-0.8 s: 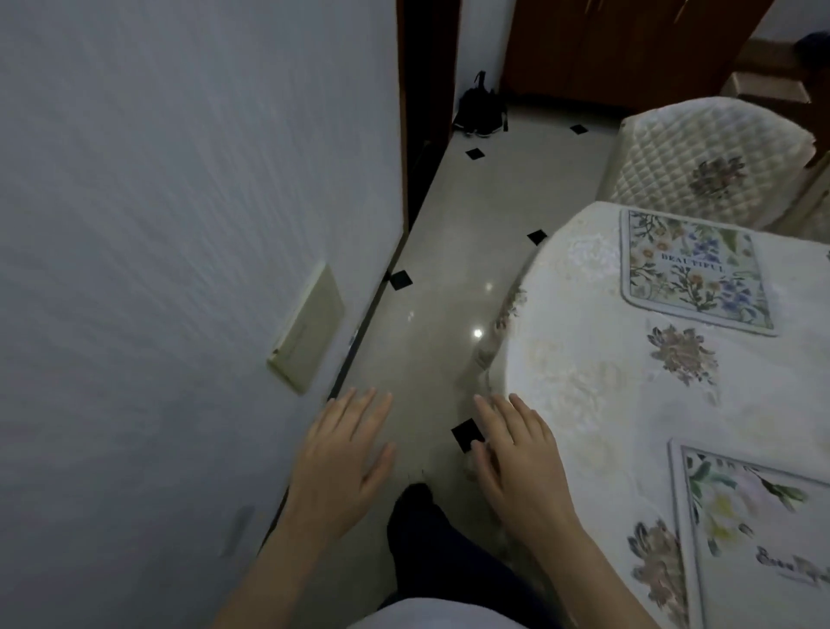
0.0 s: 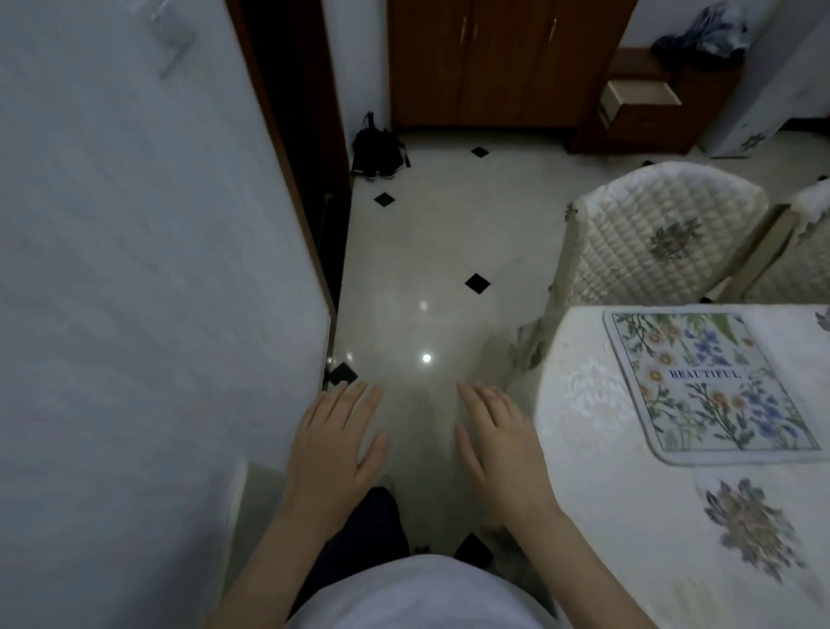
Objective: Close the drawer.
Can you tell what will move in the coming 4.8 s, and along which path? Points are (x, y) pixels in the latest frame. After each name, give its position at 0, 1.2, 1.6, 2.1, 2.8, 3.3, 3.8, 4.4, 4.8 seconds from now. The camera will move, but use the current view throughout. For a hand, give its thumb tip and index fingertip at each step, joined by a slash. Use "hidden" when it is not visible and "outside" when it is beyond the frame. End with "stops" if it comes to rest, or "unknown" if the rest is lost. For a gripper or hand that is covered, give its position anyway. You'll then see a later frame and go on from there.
left hand: (383, 427)/(378, 390) (505, 81)/(504, 86) (560, 31)/(560, 41) (620, 23)/(618, 35) outside/(686, 6) outside outside (700, 14)/(692, 18) (658, 58)/(651, 57)
right hand: (462, 424)/(463, 390) (548, 101)/(554, 103) (593, 49)/(601, 56) (651, 34)/(657, 44) (728, 3)/(728, 11) outside outside (716, 25)/(709, 30) (666, 76)/(661, 76)

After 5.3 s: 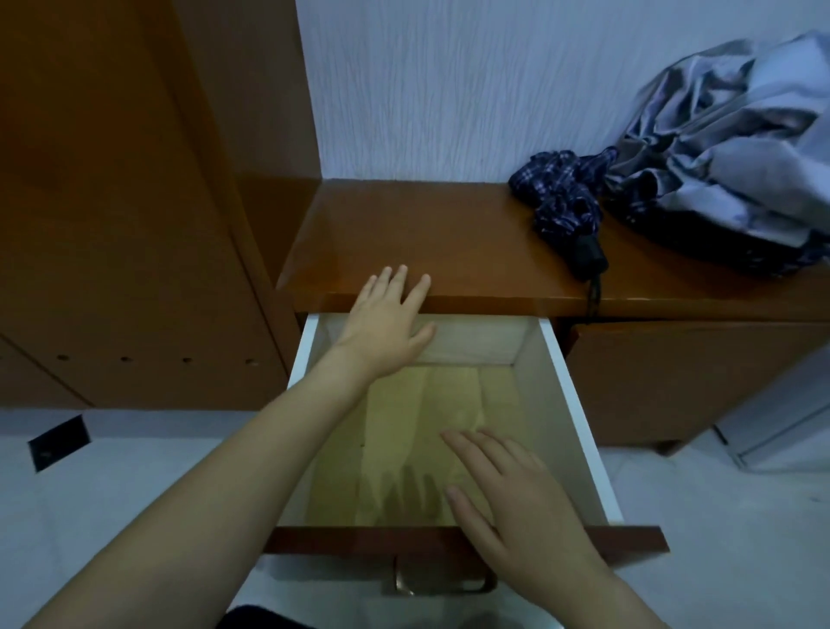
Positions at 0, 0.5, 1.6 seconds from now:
wooden drawer with white sides: (447, 438) (451, 432) (431, 359)
left hand: (433, 318)/(426, 269) (437, 319)/(427, 271) (435, 361)/(425, 273)
right hand: (448, 482)/(442, 435) (423, 551)/(429, 434) (416, 362)/(461, 268)

